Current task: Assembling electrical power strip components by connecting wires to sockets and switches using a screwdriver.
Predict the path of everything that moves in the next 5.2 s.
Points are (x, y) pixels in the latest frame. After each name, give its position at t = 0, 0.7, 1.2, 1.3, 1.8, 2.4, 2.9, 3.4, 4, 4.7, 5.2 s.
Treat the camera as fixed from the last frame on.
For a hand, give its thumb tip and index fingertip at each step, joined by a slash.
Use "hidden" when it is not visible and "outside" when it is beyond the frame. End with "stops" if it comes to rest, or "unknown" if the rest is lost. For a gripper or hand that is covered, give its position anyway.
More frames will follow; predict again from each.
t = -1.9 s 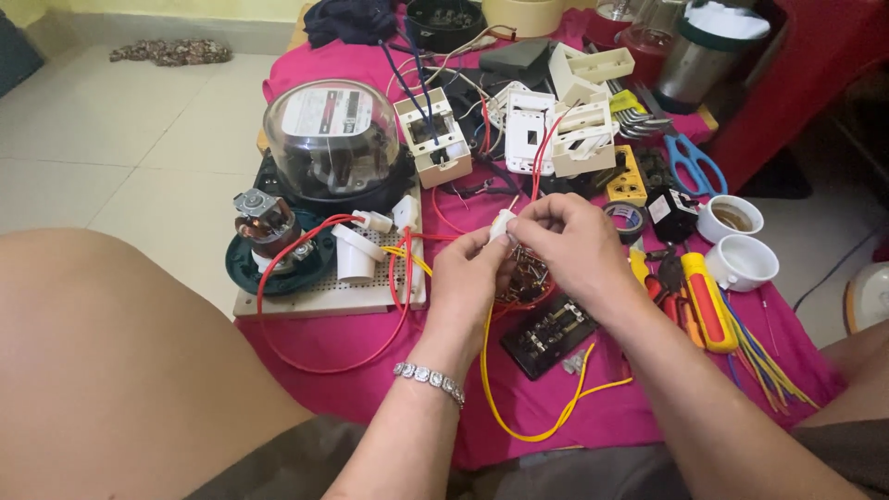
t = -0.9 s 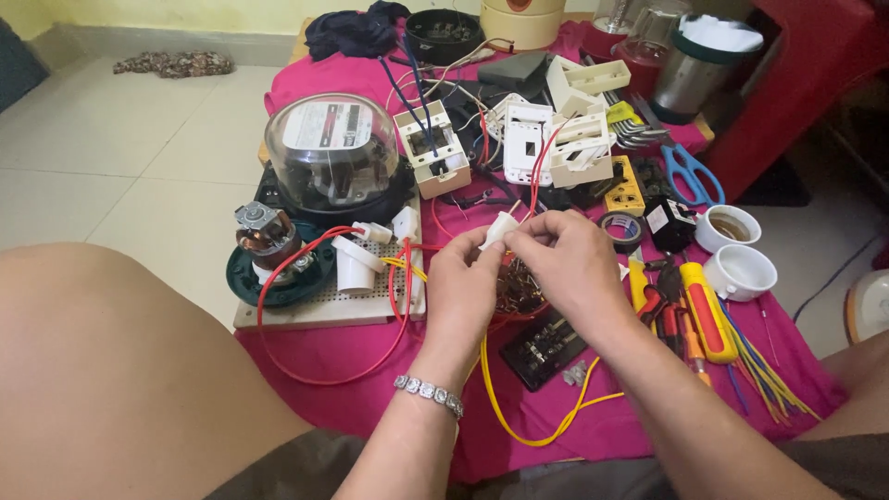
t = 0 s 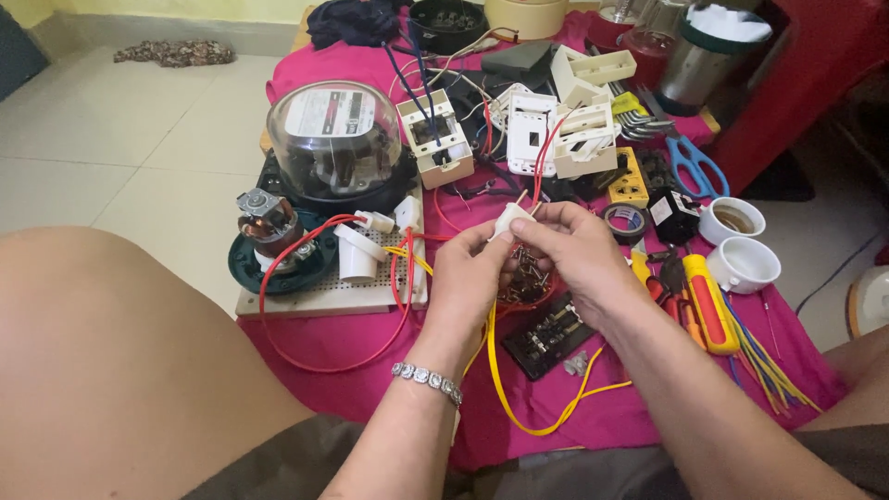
white two-pin plug: (511, 219) (469, 221) (471, 224) (470, 225) (457, 219) (457, 217) (460, 219) (458, 207) (449, 202) stops
pair of yellow wires: (495, 382) (481, 383) (475, 380) (476, 379) (473, 366) (473, 362) (473, 365) (479, 364) (476, 362) stops
long red-handled screwdriver: hidden (610, 301) (617, 266) (616, 249) (550, 309) (570, 282) (565, 290) (562, 283) (555, 286) stops
left hand: (510, 235)/(502, 227) (468, 231)/(459, 222) (470, 237)/(460, 226) (470, 238)/(461, 228) (458, 231)/(450, 224) (454, 229)/(444, 224) (458, 230)/(449, 223) (456, 220)/(449, 206) (445, 216)/(439, 199) stops
right hand: (512, 224)/(527, 219) (623, 286)/(624, 287) (622, 264)/(625, 272) (611, 251)/(614, 258) (577, 362)/(550, 316) (605, 320)/(576, 283) (593, 324)/(566, 290) (598, 300)/(566, 279) (583, 294)/(565, 299) (574, 298)/(572, 290) (576, 295)/(574, 293)

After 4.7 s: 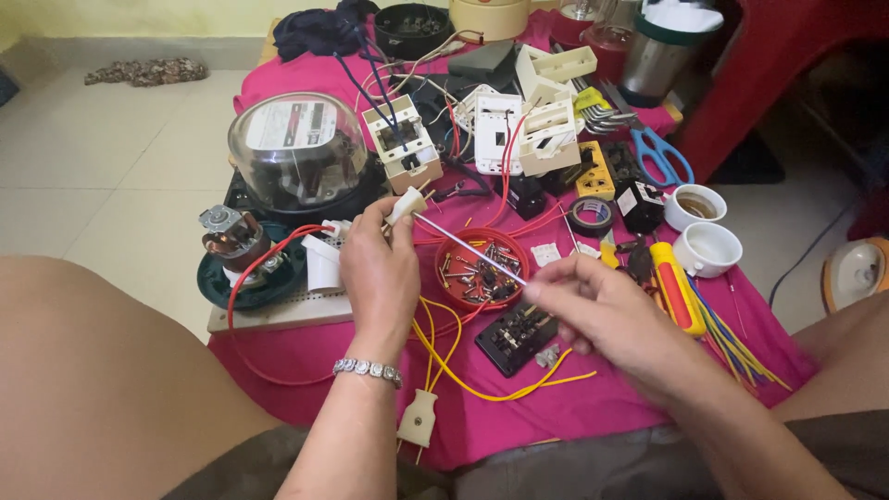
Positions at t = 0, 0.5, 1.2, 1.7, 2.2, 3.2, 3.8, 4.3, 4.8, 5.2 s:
white two-pin plug: (407, 206) (408, 204) (414, 203) (413, 197) (418, 206) (414, 199) (415, 196) (420, 196) (427, 201) (429, 199)
pair of yellow wires: (442, 362) (438, 359) (439, 357) (436, 357) (433, 361) (432, 357) stops
long red-handled screwdriver: (514, 278) (514, 277) (517, 285) (518, 290) (521, 291) stops
left hand: (402, 220)/(399, 205) (404, 219)/(398, 203) (407, 219)/(404, 202) (405, 213)/(403, 195) (417, 223)/(407, 205) (414, 218)/(409, 196) (414, 214)/(411, 195) (418, 217)/(414, 192) (424, 221)/(420, 199) (425, 219)/(423, 195)
right hand: (534, 292)/(536, 284) (536, 289)/(539, 287) (541, 295)/(516, 286) (549, 291)/(513, 280) (533, 311)/(510, 279) (534, 311)/(519, 300) (551, 295)/(506, 297) (560, 298)/(501, 296) (535, 314)/(503, 298) (554, 304)/(506, 294)

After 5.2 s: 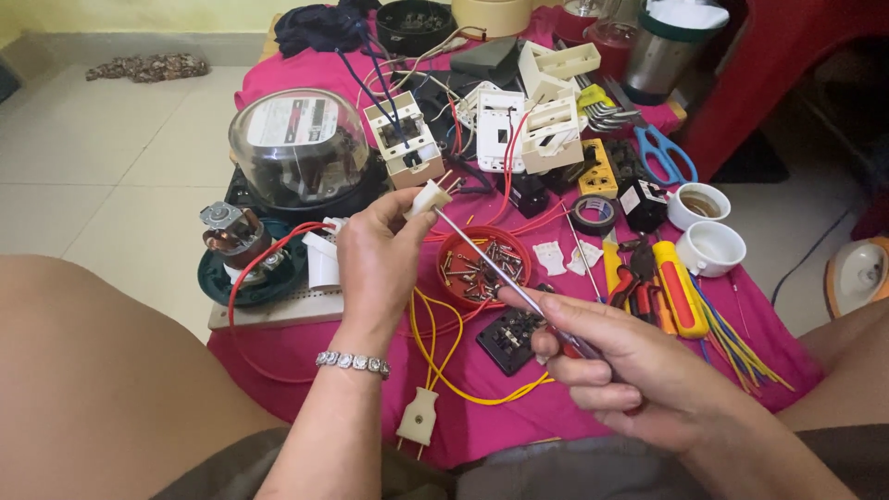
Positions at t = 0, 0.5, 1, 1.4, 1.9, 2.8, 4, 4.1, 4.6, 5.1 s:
white two-pin plug: (431, 197) (424, 197) (411, 192) (365, 178) (332, 170) (273, 167) (360, 215) stops
pair of yellow wires: (426, 356) (427, 357) (437, 353) (431, 335) (429, 307) (442, 235) (406, 280) (490, 255) (477, 241) (484, 242)
long red-handled screwdriver: (525, 297) (521, 296) (586, 243) (604, 241) (596, 258) (575, 305) stops
left hand: (426, 218)/(424, 193) (422, 217)/(419, 198) (416, 206)/(400, 192) (381, 190)/(366, 183) (333, 167)/(341, 166) (282, 178)/(285, 167) (506, 266)/(509, 261) (487, 243)/(491, 243) (464, 229)/(476, 219) (528, 249)/(511, 237)
right hand: (556, 304)/(507, 293) (545, 302)/(501, 291) (591, 240)/(572, 240) (589, 251)/(605, 245) (503, 245)/(512, 240) (575, 257)/(565, 261) (545, 263)/(537, 237) (565, 219)/(565, 203) (535, 228)/(526, 218) (540, 233)/(540, 221)

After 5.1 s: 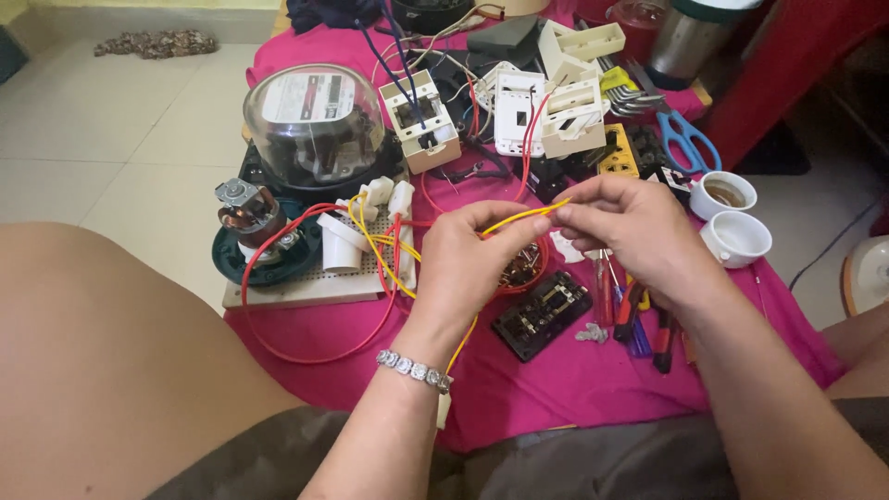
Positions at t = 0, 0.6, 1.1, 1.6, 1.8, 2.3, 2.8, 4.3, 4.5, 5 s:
pair of yellow wires: (503, 222) (499, 204) (491, 204) (487, 198) (489, 197) (487, 196) (490, 203) (500, 226) (489, 231) (482, 231)
left hand: (549, 230)/(531, 217) (513, 216)/(516, 209) (512, 212)/(514, 209) (502, 206)/(506, 200) (505, 206)/(506, 196) (501, 207)/(504, 199) (503, 214)/(504, 208) (515, 239)/(514, 228) (524, 233)/(522, 227) (517, 225)/(519, 225)
right hand: (561, 214)/(561, 202) (568, 193)/(566, 228) (605, 157)/(580, 184) (570, 204)/(566, 224) (574, 187)/(583, 205) (566, 210)/(560, 205) (582, 178)/(556, 223) (568, 221)/(564, 220) (579, 208)/(568, 220) (580, 183)/(570, 191)

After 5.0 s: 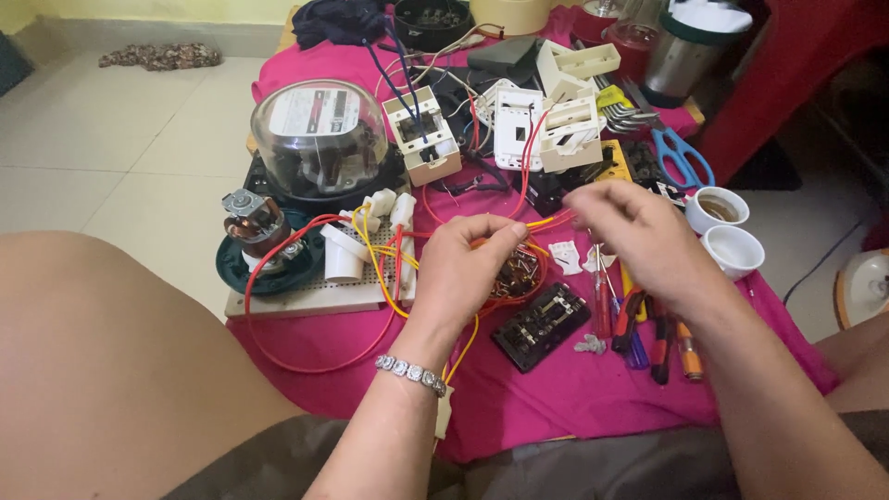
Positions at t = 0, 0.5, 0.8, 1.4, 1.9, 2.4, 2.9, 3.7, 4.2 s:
left hand: (518, 237)/(519, 238) (521, 243)/(524, 237) (522, 248)/(524, 239) (525, 257)/(526, 242) (528, 256)/(526, 241) (524, 254)/(525, 240) (523, 252)/(522, 240) (520, 248)/(519, 240) (519, 243)/(521, 239)
right hand: (579, 197)/(569, 204) (575, 217)/(579, 245) (570, 216)/(572, 244) (569, 231)/(571, 252) (571, 229)/(572, 253) (568, 224)/(573, 254) (570, 222)/(574, 256) (585, 200)/(575, 242) (572, 228)/(566, 240)

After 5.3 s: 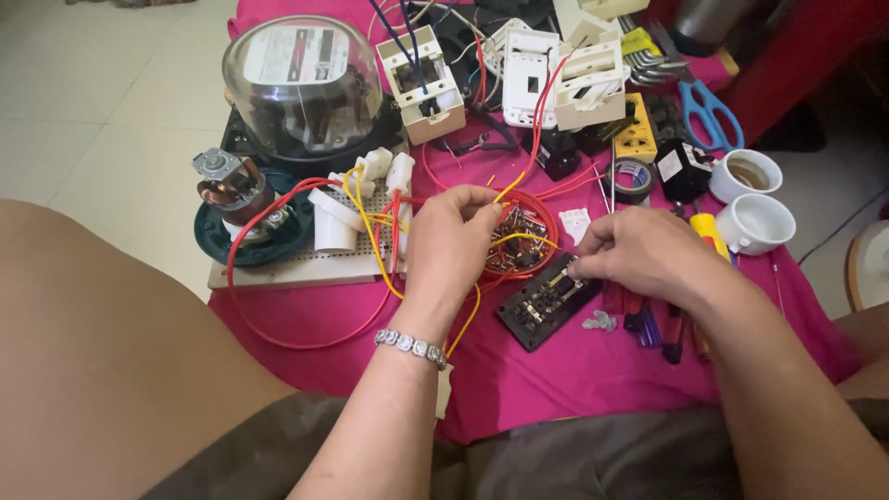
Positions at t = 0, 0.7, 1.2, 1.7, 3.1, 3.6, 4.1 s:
pair of yellow wires: (501, 218) (504, 211) (524, 235) (566, 233) (507, 188) (512, 207) (518, 194)
black knife switch base: (549, 301) (581, 233) (581, 226) (581, 227) (557, 148) (574, 133) (566, 137)
left hand: (491, 213)/(495, 205) (493, 214)/(496, 204) (517, 197)/(519, 204) (568, 249)/(566, 231) (494, 191)/(505, 174) (502, 189)/(511, 172) (510, 187)/(514, 174)
right hand: (581, 273)/(590, 269) (617, 196)/(620, 194) (614, 189)/(615, 179) (610, 189)/(615, 177) (598, 168)/(591, 174) (609, 166)/(591, 171) (600, 174)/(582, 175)

